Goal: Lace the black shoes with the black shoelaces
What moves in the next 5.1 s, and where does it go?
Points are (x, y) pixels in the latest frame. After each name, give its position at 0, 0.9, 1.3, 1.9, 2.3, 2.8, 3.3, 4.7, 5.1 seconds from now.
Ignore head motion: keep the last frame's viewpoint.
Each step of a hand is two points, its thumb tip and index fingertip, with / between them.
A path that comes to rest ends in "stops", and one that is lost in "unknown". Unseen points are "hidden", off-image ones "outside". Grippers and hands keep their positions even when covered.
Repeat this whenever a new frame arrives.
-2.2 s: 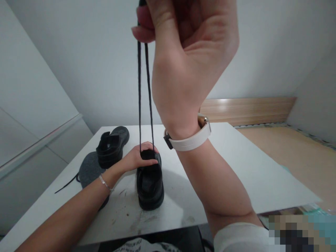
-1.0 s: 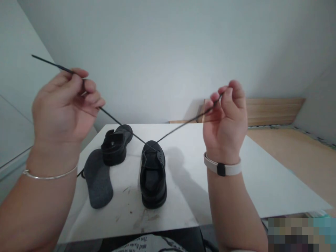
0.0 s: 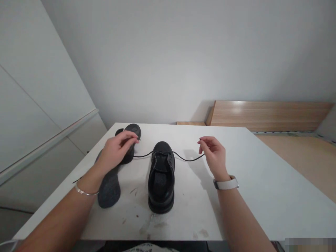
left hand: (135, 138)/(136, 138) (150, 153)/(151, 155) (150, 154)/(151, 156) (148, 157)/(149, 158) (151, 156)/(151, 158) (151, 157)/(153, 156) (153, 155)/(157, 155) (152, 155)/(152, 157) (146, 112)/(143, 114)
right hand: (200, 141)/(200, 140) (174, 156)/(171, 158) (174, 157)/(170, 158) (174, 156)/(171, 158) (174, 157)/(171, 159) (174, 157)/(170, 159) (162, 164)/(165, 157) (169, 156)/(166, 158) (176, 126)/(176, 128)

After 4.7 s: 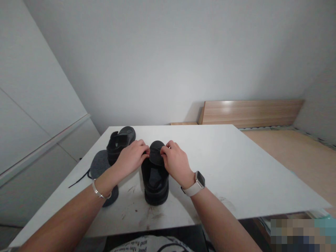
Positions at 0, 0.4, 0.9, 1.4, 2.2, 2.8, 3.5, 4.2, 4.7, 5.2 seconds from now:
black shoelace: (156, 150) (157, 148) (155, 134) (155, 143) (156, 155) stops
left hand: (148, 154)/(148, 156) (141, 113)/(138, 115) (156, 106)/(155, 109) (159, 133)/(156, 131) (114, 134)/(117, 136) (141, 164)/(144, 166) (142, 166)/(144, 168) (143, 166)/(146, 167) (144, 165)/(147, 165) (145, 162)/(148, 162)
right hand: (164, 153)/(161, 156) (167, 124)/(167, 126) (152, 116)/(157, 122) (146, 120)/(151, 123) (200, 139)/(206, 136) (177, 159)/(177, 159) (169, 163)/(167, 164) (169, 163)/(167, 165) (166, 159)/(164, 163) (166, 160)/(162, 161)

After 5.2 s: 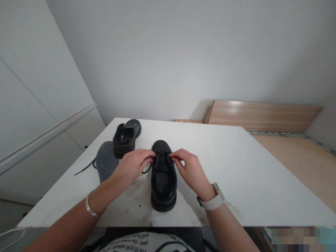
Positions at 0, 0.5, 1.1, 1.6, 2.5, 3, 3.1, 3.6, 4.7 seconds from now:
left hand: (152, 158)/(155, 158) (154, 165)/(160, 156) (159, 153)/(161, 156) (164, 142)/(166, 143) (160, 146)/(163, 143) (144, 142)/(147, 142) (142, 144)/(145, 143) (137, 147)/(139, 145) (153, 166)/(154, 168)
right hand: (174, 158)/(169, 159) (173, 165)/(165, 162) (168, 155)/(164, 157) (163, 146)/(164, 149) (162, 149)/(163, 146) (185, 140)/(182, 143) (188, 141)/(186, 144) (195, 145)/(193, 146) (171, 166)/(170, 167)

